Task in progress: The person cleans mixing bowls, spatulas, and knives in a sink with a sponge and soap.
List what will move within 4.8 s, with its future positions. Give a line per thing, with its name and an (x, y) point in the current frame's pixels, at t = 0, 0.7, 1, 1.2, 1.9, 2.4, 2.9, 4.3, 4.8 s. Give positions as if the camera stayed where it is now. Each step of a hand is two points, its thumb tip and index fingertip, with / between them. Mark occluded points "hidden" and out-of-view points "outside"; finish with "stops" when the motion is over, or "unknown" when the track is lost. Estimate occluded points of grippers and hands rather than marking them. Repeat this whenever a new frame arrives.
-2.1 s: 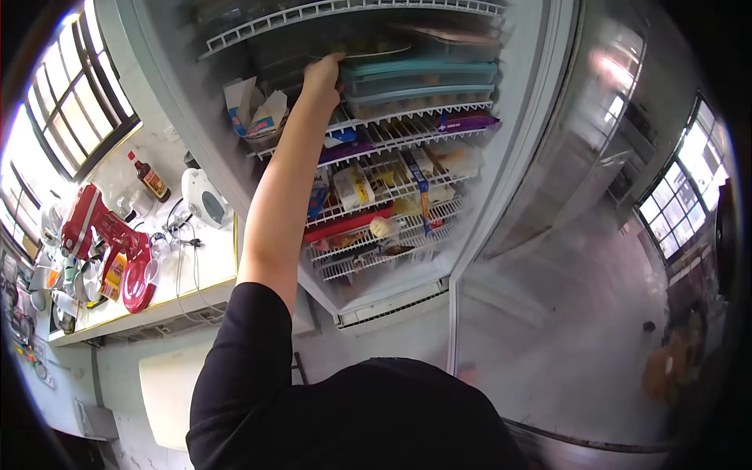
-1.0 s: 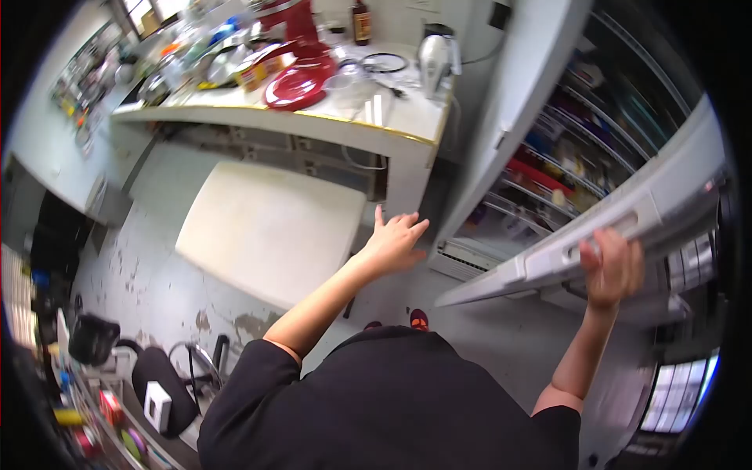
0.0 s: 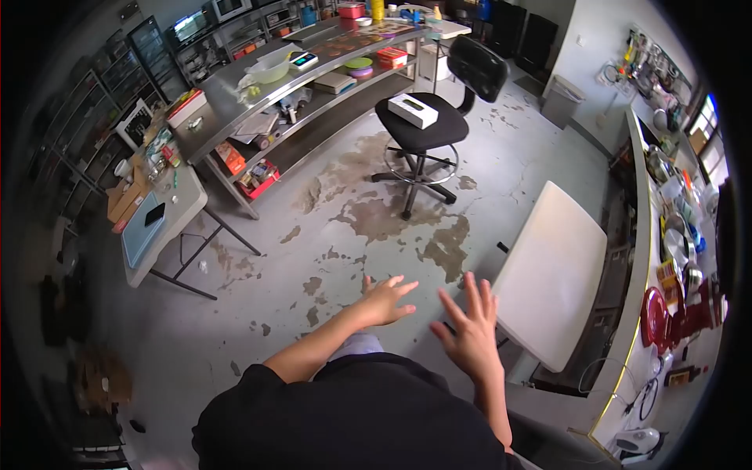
large translucent mixing bowl: (269, 67) (269, 67) (269, 67) (269, 67) (269, 67) (272, 64) (323, 35) (242, 75) (230, 85)
yellow silicone spatula: hidden (282, 60) (282, 60) (282, 60) (282, 60) (279, 58) (331, 36) (250, 62) (238, 72)
piping bag with green residue: (248, 90) (248, 90) (248, 90) (248, 90) (248, 87) (247, 92) (281, 52) (248, 84) (238, 95)
right hand: (442, 326)/(451, 295) (321, 178)/(326, 158) (352, 128)/(359, 117) (348, 88)/(351, 79) (284, 60)/(287, 64) (286, 56)/(286, 59) (333, 37)/(333, 40) (269, 60)/(269, 62) (276, 70)/(273, 70)

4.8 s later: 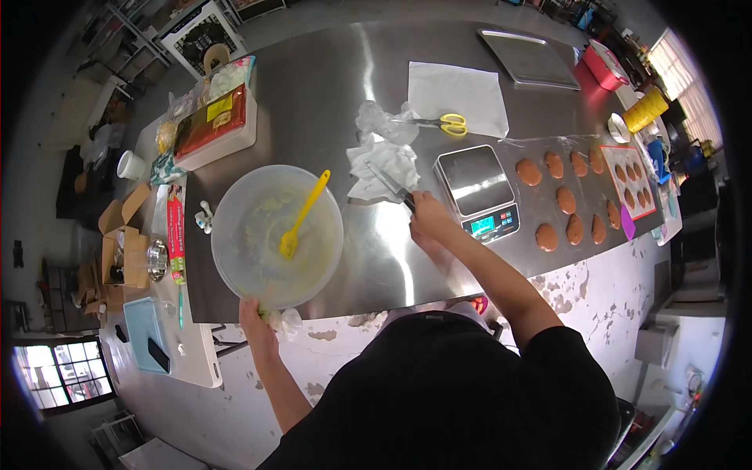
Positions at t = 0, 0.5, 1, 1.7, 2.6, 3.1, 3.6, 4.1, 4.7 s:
large translucent mixing bowl: (277, 236) (308, 226) (392, 191) (629, 270) (667, 361) (674, 380) (689, 361) (689, 367) (693, 362)
yellow silicone spatula: (304, 214) (339, 212) (444, 183) (648, 291) (667, 373) (674, 388) (689, 367) (689, 369) (695, 360)
dark-handled kitchen knife: (397, 190) (431, 199) (448, 239) (649, 309) (663, 375) (665, 388) (686, 362) stops
piping bag with green residue: (282, 320) (293, 307) (360, 278) (629, 292) (682, 339) (687, 362) (700, 344) (704, 334) (706, 326)
left hand: (253, 298)/(256, 288) (269, 279)/(274, 268) (347, 244)/(354, 229) (632, 268)/(629, 266) (679, 337)/(678, 339) (683, 362)/(682, 363) (697, 343)/(696, 344) (700, 331)/(700, 332) (702, 324)/(702, 325)
right hand: (416, 213)/(412, 198) (427, 218)/(428, 206) (482, 276)/(482, 254) (646, 341)/(650, 330) (669, 373)/(667, 378) (668, 394)/(664, 398) (684, 372)/(684, 370) (688, 372)/(687, 371) (694, 359)/(693, 359)

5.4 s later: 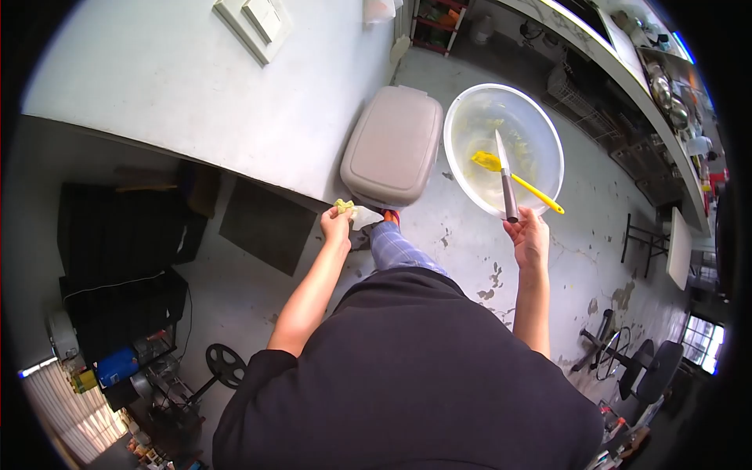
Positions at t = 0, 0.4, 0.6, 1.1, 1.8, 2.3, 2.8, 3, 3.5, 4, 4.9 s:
large translucent mixing bowl: (503, 152) (522, 161) (522, 165) (564, 142) (575, 36) (614, 32) (607, 20) (589, 10) outside outside (626, 38)
yellow silicone spatula: (517, 180) (534, 190) (538, 191) (589, 163) (594, 41) (620, 32) (613, 19) (598, 9) outside outside (625, 33)
dark-handled kitchen knife: (505, 175) (520, 184) (522, 188) (564, 156) (585, 43) (615, 33) (609, 21) (594, 12) outside outside (622, 34)
piping bag with green residue: (355, 214) (387, 187) (387, 187) hidden hidden hidden hidden hidden hidden hidden hidden
yellow silicone spatula: hidden hidden hidden hidden (535, 0) (535, 0) (535, 0) (537, 1) hidden hidden outside
left hand: (350, 210)/(342, 207) (359, 198)/(350, 194) (339, 224)/(329, 220) (476, 142)/(472, 135) (524, 11)/(523, 10) outside outside outside outside outside outside
right hand: (524, 207)/(520, 208) (539, 218)/(536, 219) (543, 219)/(539, 221) (589, 185)/(583, 185) (600, 53)/(597, 54) (622, 37)/(621, 39) (616, 25)/(614, 26) (603, 15)/(601, 17) outside outside (621, 31)/(615, 32)

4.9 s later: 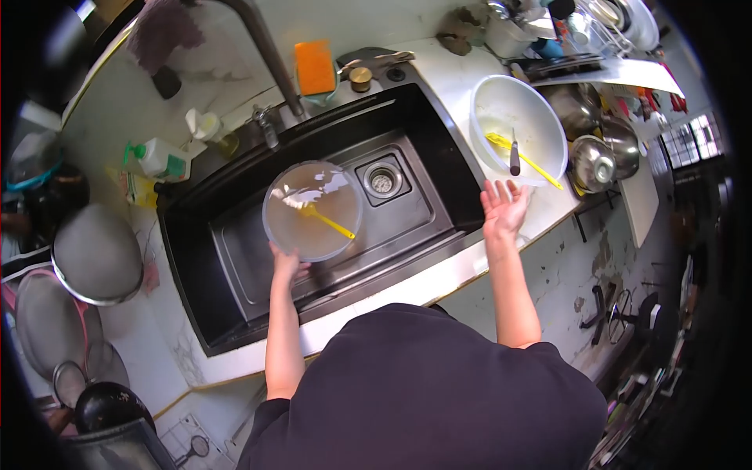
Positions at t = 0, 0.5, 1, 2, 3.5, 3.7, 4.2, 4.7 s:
right hand: (518, 183)/(502, 180) (311, 267)/(309, 250) (332, 222)/(327, 203) (283, 192)/(269, 175) (290, 171)/(291, 168) (326, 166)/(327, 165) (324, 164)/(324, 166) (283, 174)/(286, 170)

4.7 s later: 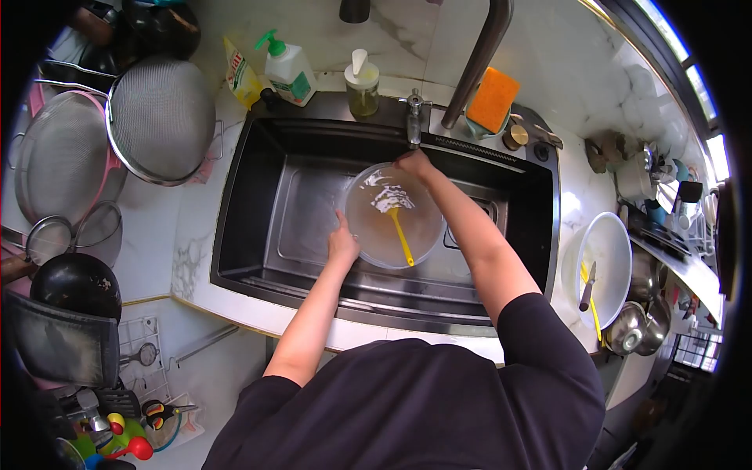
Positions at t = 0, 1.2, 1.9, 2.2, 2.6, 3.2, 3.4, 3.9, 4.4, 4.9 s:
left hand: (353, 237)/(335, 209) (333, 265)/(326, 275) (317, 310)/(315, 303) (339, 287)/(328, 293) (387, 281)/(390, 278) (526, 447)/(531, 443) outside/(552, 467) outside/(603, 465) (620, 463)/(625, 459) (654, 416)/(657, 409)
right hand: (393, 165)/(396, 163) (414, 234)/(418, 232) (466, 241)/(463, 236) (474, 263)/(479, 262) (457, 288)/(458, 277) outside outside outside outside (649, 447)/(653, 444)

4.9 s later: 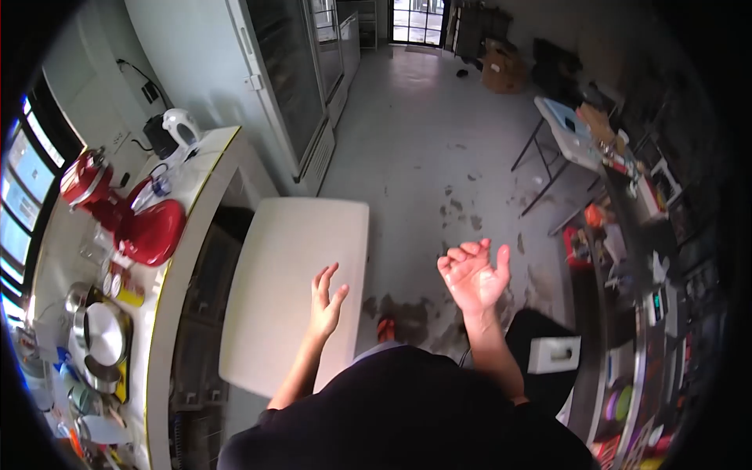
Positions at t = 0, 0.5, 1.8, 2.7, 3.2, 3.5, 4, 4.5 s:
glass refrigerator door: (288, 76) (288, 76) (274, 55) (326, 47) (377, 49) (385, 56) (388, 66) (379, 63)
left hand: (350, 287)/(339, 264) (408, 109)/(397, 95) (261, 33)/(250, 40) (339, 52)/(334, 52) (301, 89)/(297, 91) (286, 94)/(282, 100) (288, 95)/(280, 95) (297, 95)/(292, 92)
right hand: (509, 248)/(492, 246) (480, 103)/(468, 98) (362, 41)/(357, 41) (386, 38)/(389, 37) (399, 42)/(401, 40) (419, 48)/(420, 50) (423, 53)/(427, 56) (416, 50)/(417, 54)

